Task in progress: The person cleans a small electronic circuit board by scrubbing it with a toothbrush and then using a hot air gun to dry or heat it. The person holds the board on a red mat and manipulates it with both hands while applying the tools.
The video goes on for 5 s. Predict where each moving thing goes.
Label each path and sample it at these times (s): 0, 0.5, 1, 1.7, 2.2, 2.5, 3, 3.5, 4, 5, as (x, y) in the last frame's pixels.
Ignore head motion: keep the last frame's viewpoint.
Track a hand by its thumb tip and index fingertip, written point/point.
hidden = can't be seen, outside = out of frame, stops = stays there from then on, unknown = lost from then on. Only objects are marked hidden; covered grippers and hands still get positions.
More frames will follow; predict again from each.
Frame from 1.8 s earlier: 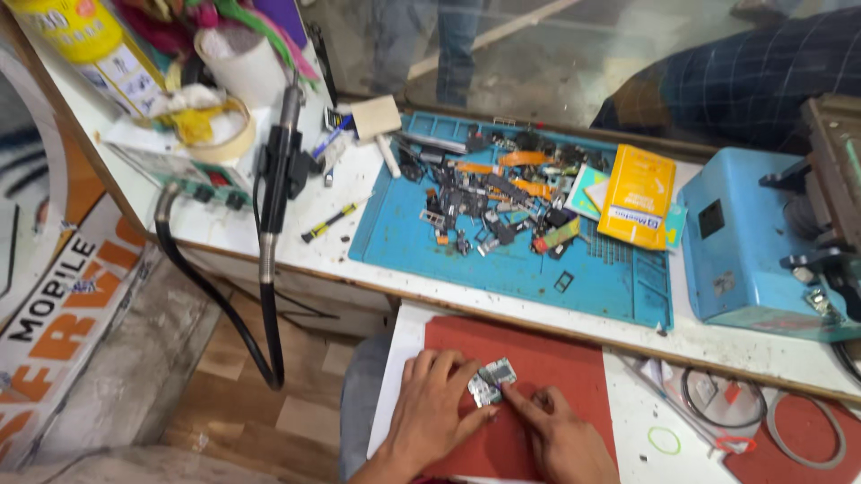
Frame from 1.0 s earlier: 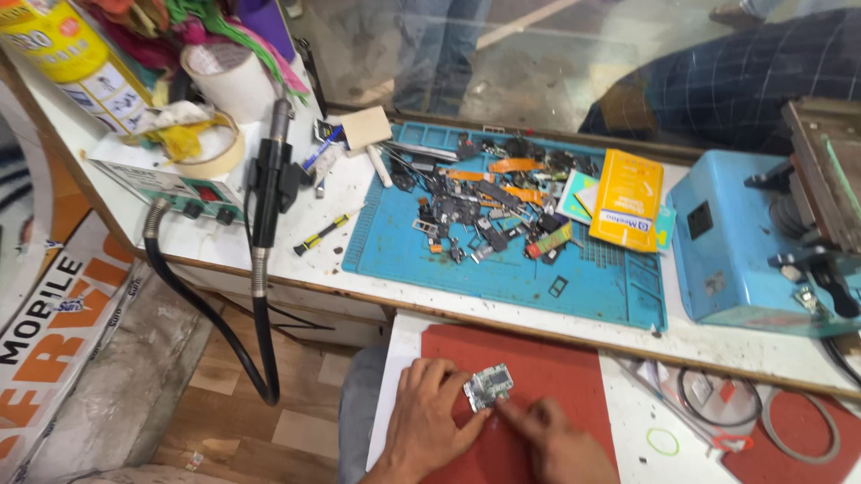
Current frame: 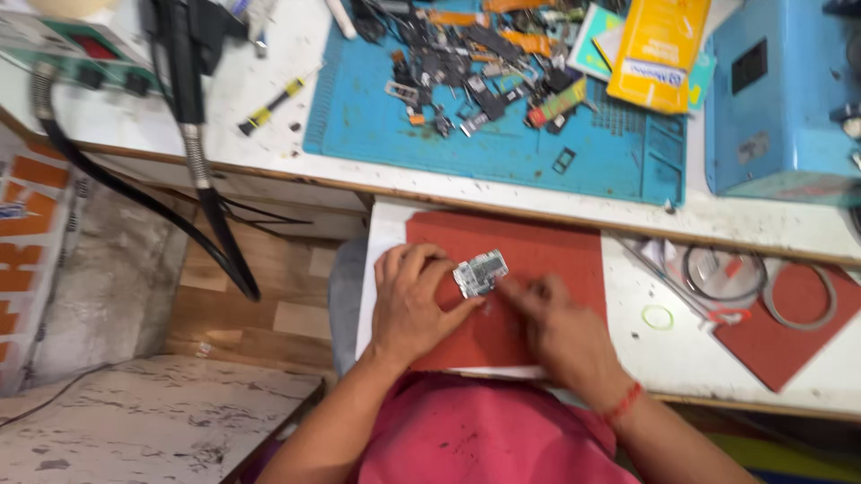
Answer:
small green circuit board: (480, 273) (475, 273) (476, 274) (478, 271) (481, 278) (479, 282) (485, 274) (492, 289) (486, 277) (481, 272)
purple toothbrush: (503, 284) (507, 261) (472, 276) (485, 294) (488, 294) (507, 279) (491, 276) (505, 266) (519, 255) (493, 293)
right hand: (533, 322)/(496, 282) (537, 309)/(498, 272) (515, 317)/(480, 276) (525, 329)/(488, 282) (526, 325)/(491, 279) (533, 315)/(500, 273) (510, 288)/(488, 261) (525, 272)/(505, 247) (539, 278)/(515, 249) (528, 328)/(488, 283)

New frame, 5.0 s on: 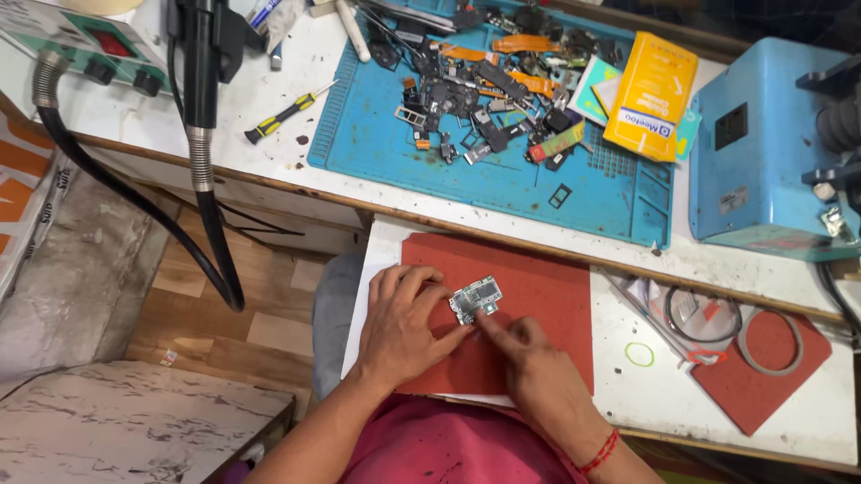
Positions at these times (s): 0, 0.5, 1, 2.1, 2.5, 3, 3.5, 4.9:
purple toothbrush: (483, 320) (479, 319) (479, 314) (500, 307) (504, 308) (508, 294) (508, 295) (499, 296)
right hand: (516, 357)/(479, 310) (519, 361)/(477, 313) (518, 352)/(477, 306) (526, 352)/(499, 303) (529, 344)/(503, 300) (540, 332)/(513, 289) (538, 330)/(510, 287) (527, 326)/(500, 290)

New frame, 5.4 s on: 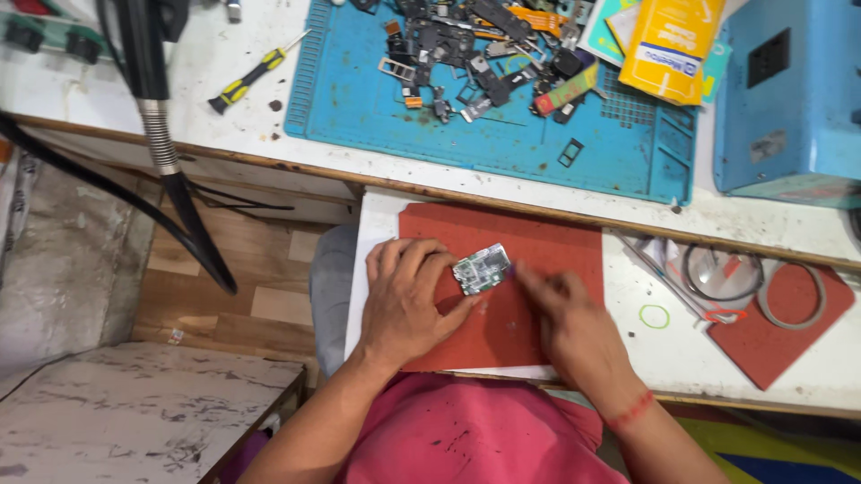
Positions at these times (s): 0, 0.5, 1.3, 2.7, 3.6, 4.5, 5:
purple toothbrush: (518, 273) (498, 275) (478, 323) (454, 282) (446, 296) (455, 316) (440, 305)
left hand: (472, 300)/(451, 261) (463, 289)/(447, 257) (480, 332)/(491, 339) (439, 342)/(441, 298) (425, 347)/(436, 305) (431, 343)/(441, 307) (417, 337)/(427, 304)
right hand: (546, 308)/(522, 262) (530, 307)/(497, 267) (503, 326)/(486, 305) (505, 283)/(505, 256) (506, 280)/(502, 250) (495, 294)/(494, 251) (497, 278)/(490, 246)

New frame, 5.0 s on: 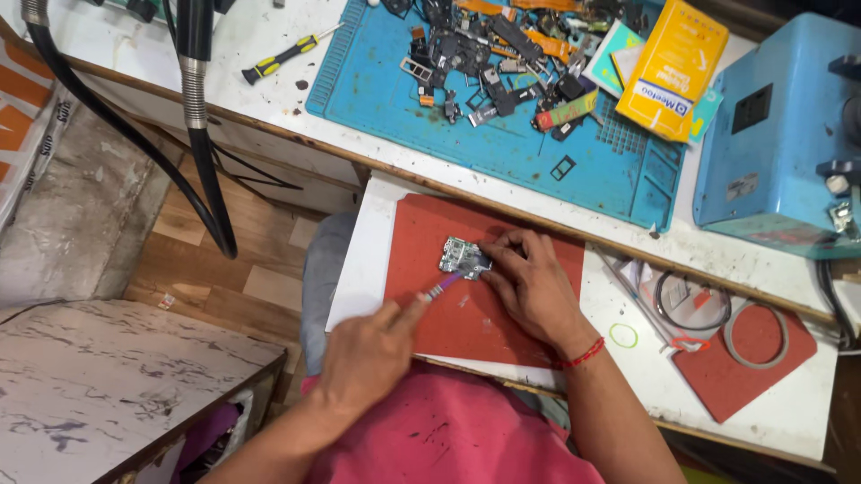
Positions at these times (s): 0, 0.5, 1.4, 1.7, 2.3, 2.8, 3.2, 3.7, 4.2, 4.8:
left hand: (404, 323)/(417, 293) (402, 324)/(414, 294) (411, 348)/(423, 309) (414, 333)/(422, 296) (409, 322)/(418, 290) (413, 343)/(421, 307) (411, 344)/(418, 309) (409, 326)/(419, 293) (419, 335)/(432, 300) (412, 335)/(431, 298)

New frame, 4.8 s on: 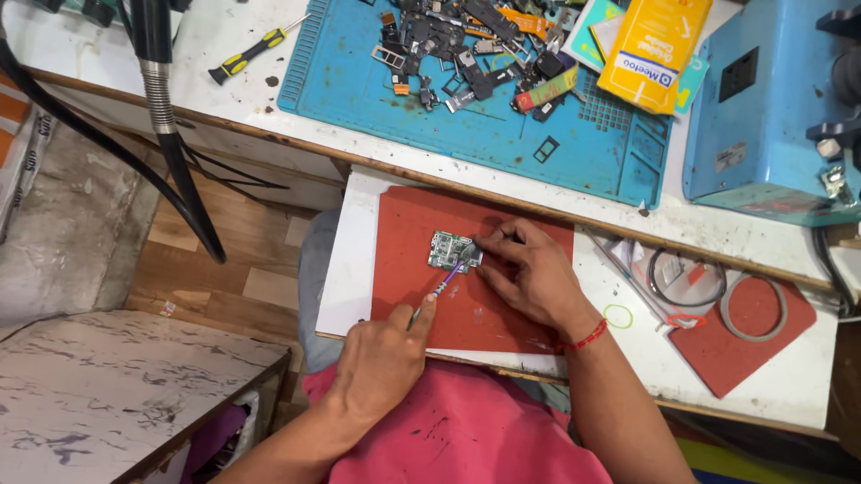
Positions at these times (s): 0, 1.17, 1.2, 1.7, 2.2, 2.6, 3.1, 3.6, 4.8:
purple toothbrush: (435, 293) (418, 271) (421, 271) (398, 291) (410, 308) (404, 309) (410, 278) (410, 296) (554, 254)
left hand: (406, 331)/(424, 293) (402, 316)/(413, 285) (404, 316)/(416, 283) (380, 331)/(394, 296) (393, 343)/(404, 306) (388, 345)/(397, 310) (395, 316)/(402, 285) (394, 336)/(402, 301) (436, 304)/(431, 286)
right hand: (484, 272)/(479, 239) (482, 272)/(478, 234) (482, 272)/(477, 234) (482, 274)/(476, 241) (480, 273)/(474, 242) (480, 273)/(473, 242) (479, 276)/(474, 246) (479, 273)/(471, 241) (538, 268)/(533, 239)

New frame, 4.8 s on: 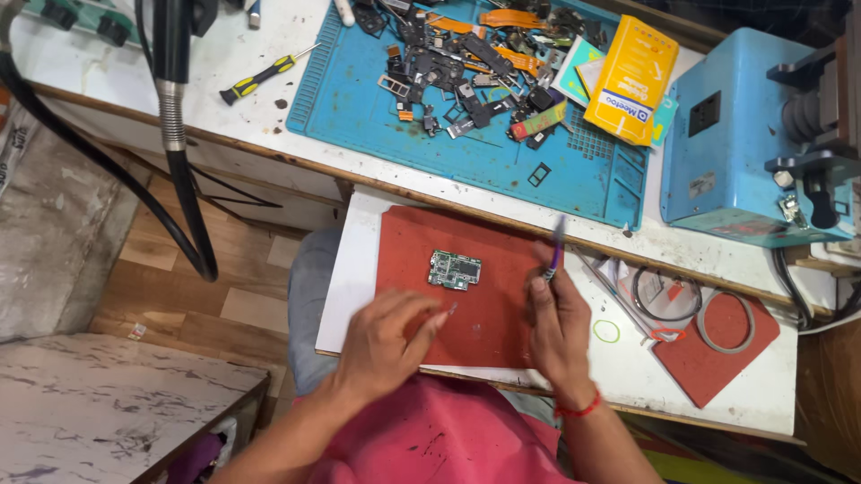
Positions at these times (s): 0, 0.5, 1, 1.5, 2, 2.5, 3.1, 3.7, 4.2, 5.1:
purple toothbrush: (550, 272) (463, 284) (476, 272) (489, 266) (468, 275) (478, 270) (473, 264) (458, 279) (470, 267) (464, 282)
left hand: (442, 316)/(436, 300) (455, 287)/(431, 252) (451, 297)/(430, 256) (448, 298)/(432, 262) (445, 294)/(429, 263) (447, 290)/(430, 261) (447, 290)/(427, 250) (442, 289)/(431, 256) stops
right hand: (536, 284)/(530, 257) (502, 321)/(469, 276) (503, 315)/(468, 267) (509, 314)/(483, 267) (507, 304)/(478, 260) (502, 307)/(476, 263) (504, 304)/(470, 261) (492, 307)/(460, 267) (500, 305)/(466, 260) (499, 316)/(466, 271)

